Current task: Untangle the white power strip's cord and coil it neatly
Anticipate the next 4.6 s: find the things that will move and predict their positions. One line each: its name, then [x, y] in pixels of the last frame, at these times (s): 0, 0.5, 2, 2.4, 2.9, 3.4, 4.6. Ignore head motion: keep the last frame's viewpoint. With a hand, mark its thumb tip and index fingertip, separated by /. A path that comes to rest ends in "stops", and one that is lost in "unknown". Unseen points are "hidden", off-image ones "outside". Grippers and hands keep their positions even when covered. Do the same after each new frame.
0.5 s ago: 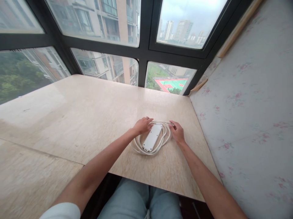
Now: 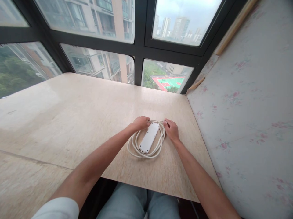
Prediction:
white power strip with cord: [149, 137] [152, 140] [170, 133] [178, 119] [177, 123] [177, 123] [175, 133]
left hand: [148, 123]/[149, 123] [144, 129]/[147, 129] [156, 118]/[158, 124] [161, 127]/[161, 123] [159, 131]/[160, 119] [157, 125]/[161, 121] [150, 124]/[153, 122]
right hand: [165, 122]/[163, 119] [162, 127]/[162, 120] [171, 140]/[170, 129] [183, 121]/[185, 117] [184, 123]/[184, 123] [184, 123]/[191, 121] [176, 138]/[179, 132]

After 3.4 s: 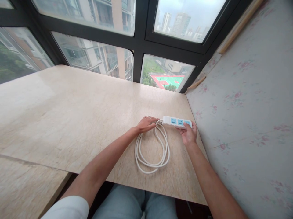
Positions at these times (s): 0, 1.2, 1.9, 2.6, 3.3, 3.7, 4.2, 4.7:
white power strip with cord: [177, 123] [173, 133] [174, 133] [176, 135] [173, 161] [167, 160] [164, 155] [167, 156]
left hand: [156, 125]/[160, 120] [148, 123]/[151, 121] [146, 129]/[145, 122] [130, 125]/[130, 126] [114, 126]/[113, 126] [128, 132]/[127, 135] [142, 144]/[143, 143] [133, 140]/[133, 146]
right hand: [183, 123]/[191, 121] [174, 137]/[178, 131] [177, 142]/[179, 134] [177, 142]/[180, 137] [169, 166]/[180, 149] [164, 159]/[175, 148] [164, 145]/[175, 137] [166, 147]/[179, 136]

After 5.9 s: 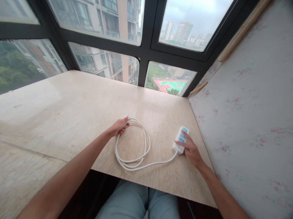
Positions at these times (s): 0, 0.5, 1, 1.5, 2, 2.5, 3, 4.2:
white power strip with cord: [181, 140] [180, 139] [174, 134] [175, 136] [175, 134] [177, 136] stops
left hand: [128, 117]/[129, 124] [154, 123]/[149, 123] [163, 128]/[161, 125] [154, 157]/[149, 141] [145, 160]/[150, 157] [128, 146]/[125, 136] [132, 138]/[128, 127] [143, 129]/[139, 122]
right hand: [183, 144]/[176, 142] [172, 140]/[185, 135] [173, 143]/[176, 133] [161, 134]/[161, 124] [160, 129]/[163, 129] [160, 129]/[163, 132] [158, 133]/[162, 134] [172, 135]/[181, 127]

